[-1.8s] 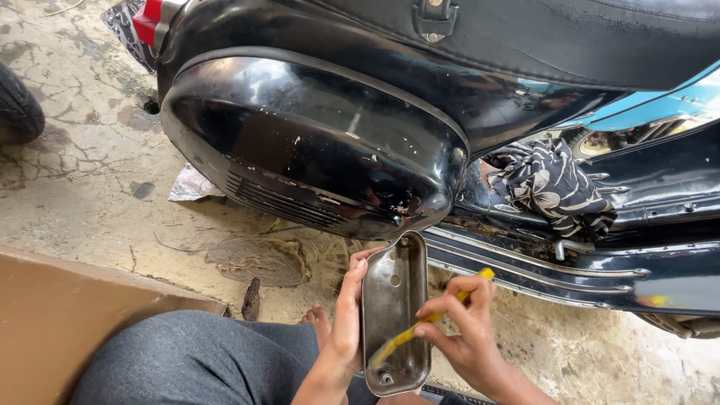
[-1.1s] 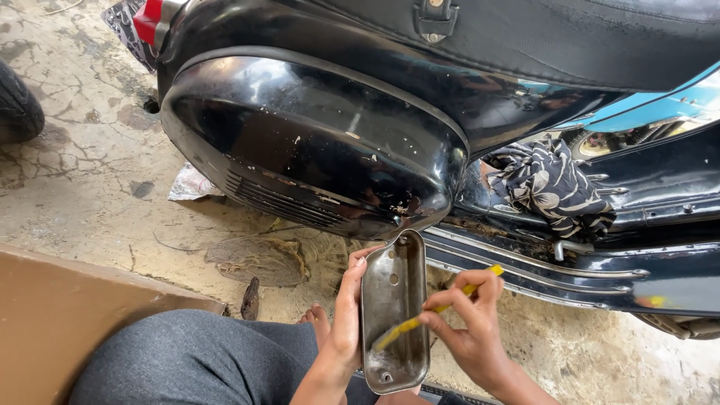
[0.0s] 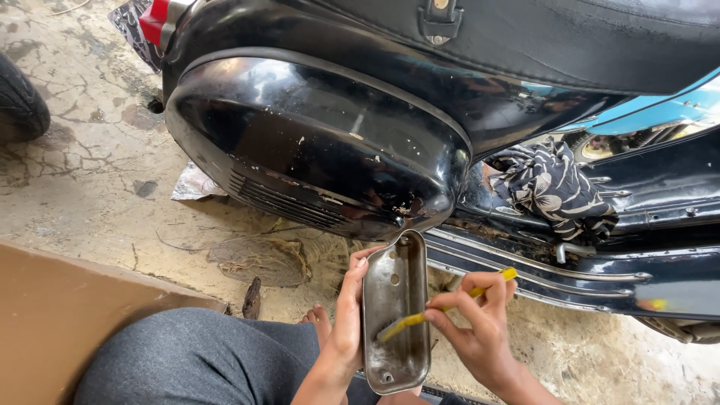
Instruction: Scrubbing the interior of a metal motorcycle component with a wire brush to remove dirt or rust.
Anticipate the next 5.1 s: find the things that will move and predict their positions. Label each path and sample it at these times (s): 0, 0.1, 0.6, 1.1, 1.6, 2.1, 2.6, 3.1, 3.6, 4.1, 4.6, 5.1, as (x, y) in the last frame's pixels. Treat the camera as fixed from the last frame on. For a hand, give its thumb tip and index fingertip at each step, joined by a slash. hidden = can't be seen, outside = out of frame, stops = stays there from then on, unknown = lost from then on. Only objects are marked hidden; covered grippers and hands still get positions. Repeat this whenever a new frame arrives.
yellow wire brush: (447, 306) (443, 309) (435, 313) (441, 310) (439, 312) (438, 312) (441, 310) (433, 316) (444, 304) (439, 309) (437, 311) (444, 304)
right hand: (424, 313)/(430, 308) (423, 315)/(429, 312) (415, 323)/(419, 316) (422, 316)/(426, 313) (419, 318)/(425, 316) (418, 320)/(425, 318) (424, 315)/(428, 313) (414, 323)/(420, 319) (426, 308)/(430, 307) (423, 313)/(427, 313) (420, 315)/(424, 315) (427, 309)/(429, 307)

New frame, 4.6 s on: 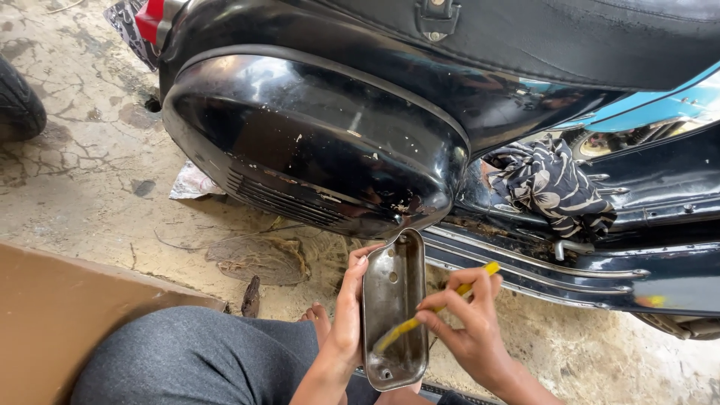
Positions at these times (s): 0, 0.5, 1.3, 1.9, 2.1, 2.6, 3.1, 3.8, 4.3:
right hand: (419, 312)/(423, 313) (426, 306)/(428, 305) (416, 315)/(421, 314) (413, 319)/(422, 312) (423, 304)/(431, 299) (412, 316)/(418, 315) (422, 305)/(426, 303) (417, 303)/(420, 300) (409, 314)/(414, 312)

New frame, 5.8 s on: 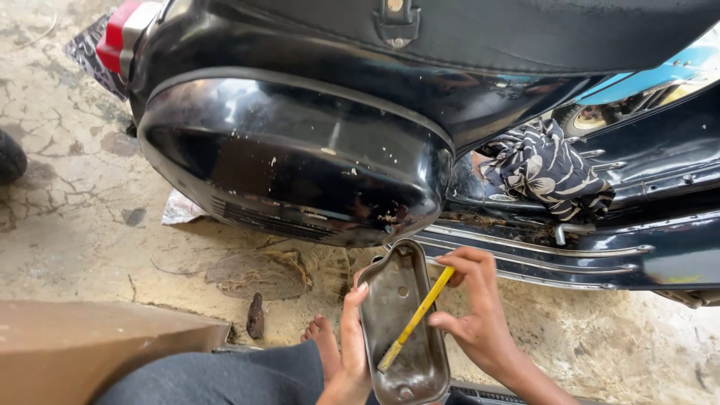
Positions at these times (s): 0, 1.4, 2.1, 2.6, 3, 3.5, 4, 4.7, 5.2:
metal cover pan: (402, 323) (389, 329) (406, 342) (416, 359) (408, 358) (407, 361) (407, 359) (411, 354) (422, 349)
yellow wire brush: (419, 316) (398, 303) (412, 318) (433, 349) (439, 342) (449, 339) (452, 334) (454, 319) (455, 324)
left hand: (365, 291)/(386, 268) (357, 319)/(370, 280) (375, 322)/(387, 289) (391, 327)/(403, 329) (386, 323)/(392, 310) (396, 311)/(405, 336) (397, 309)/(407, 329) (404, 308)/(414, 318) (416, 338)/(418, 316)
right hand: (421, 316)/(437, 259) (479, 350)/(466, 343) (454, 336)/(450, 329) (462, 338)/(444, 317) (457, 329)/(458, 321) (477, 328)/(484, 321) (478, 332)/(493, 328) (473, 311)/(488, 310) (471, 316)/(485, 312)

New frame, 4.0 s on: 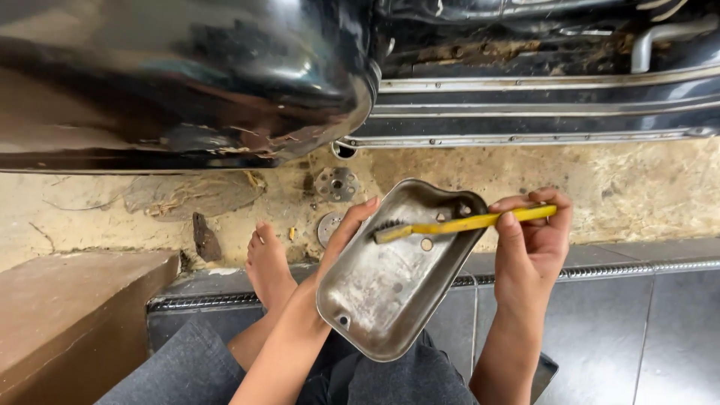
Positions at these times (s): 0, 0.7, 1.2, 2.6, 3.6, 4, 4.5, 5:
metal cover pan: (397, 269) (405, 257) (412, 258) (416, 267) (414, 270) (409, 269) (404, 253) (416, 252)
yellow wire brush: (464, 224) (462, 201) (467, 207) (436, 254) (482, 212) (483, 207) (458, 211) (463, 198)
left hand: (367, 201)/(397, 220) (382, 194)/(408, 199) (403, 240)/(400, 208) (404, 250)/(408, 201) (387, 212)/(414, 216) (382, 212)/(409, 223) (371, 202)/(403, 221) (383, 194)/(409, 209)
right hand: (511, 213)/(540, 199) (498, 180)/(530, 172) (497, 187)/(525, 173) (464, 225)/(496, 209) (513, 191)/(545, 179) (516, 189)/(545, 179) (495, 195)/(521, 193) (500, 186)/(527, 189)

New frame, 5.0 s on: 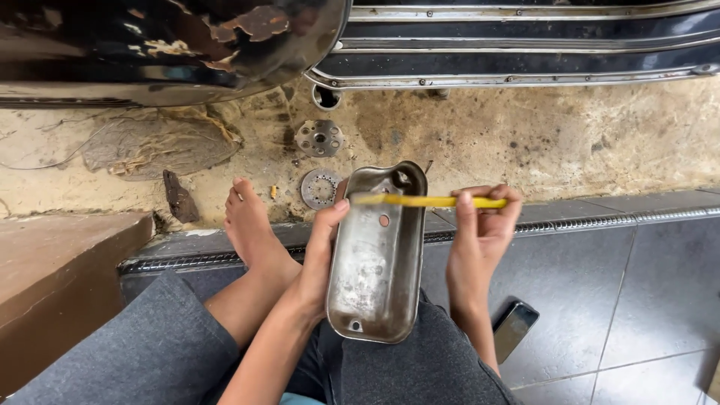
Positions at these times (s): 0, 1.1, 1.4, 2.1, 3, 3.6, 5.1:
metal cover pan: (377, 254) (363, 277) (363, 268) (358, 280) (360, 280) (363, 277) (363, 283)
yellow wire brush: (428, 201) (425, 213) (422, 214) (393, 236) (386, 239) (402, 219) (414, 217)
left hand: (341, 195)/(374, 205) (344, 211)/(377, 215) (335, 212)/(373, 219) (328, 233)/(350, 217) (347, 212)/(383, 194) (341, 232)/(365, 208) (336, 273)/(351, 221)
right hand: (466, 191)/(494, 196) (460, 195)/(489, 195) (459, 205)/(491, 208) (419, 220)/(452, 212) (416, 215)/(448, 202) (434, 197)/(459, 188) (444, 196)/(471, 186)

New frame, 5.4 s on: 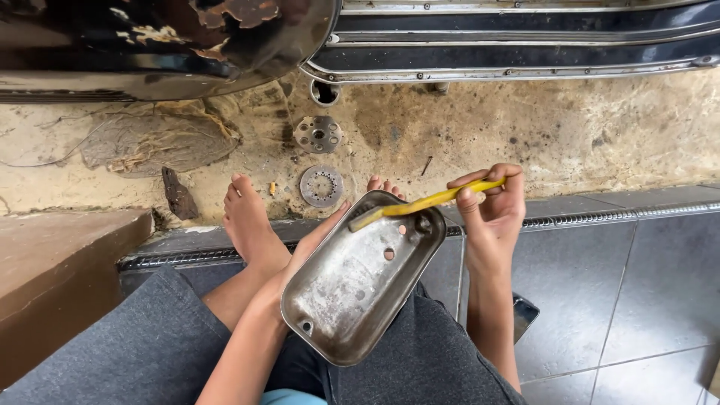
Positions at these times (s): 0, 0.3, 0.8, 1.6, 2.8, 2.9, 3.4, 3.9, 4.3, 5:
metal cover pan: (361, 277) (361, 275) (357, 271) (358, 274) (356, 277) (358, 280) (365, 282) (362, 276) (368, 275) (374, 232)
yellow wire brush: (426, 202) (410, 218) (416, 212) (406, 264) (393, 261) (389, 272) (423, 239) (435, 226) (438, 238) (443, 205)
left hand: (351, 202)/(385, 185) (334, 253)/(350, 212) (335, 211)/(366, 211) (342, 202)/(374, 180) (352, 202)/(399, 182) (352, 201)/(400, 185) (358, 206)/(406, 190) (353, 199)/(402, 185) (359, 200)/(410, 191) (346, 191)/(373, 190)
right hand: (462, 185)/(491, 179) (440, 199)/(471, 188) (447, 195)/(478, 187) (434, 231)/(460, 209) (415, 208)/(425, 200) (411, 220)/(416, 213) (451, 200)/(463, 191) (470, 187)/(484, 178) (469, 200)/(485, 192) (477, 171)/(491, 175)

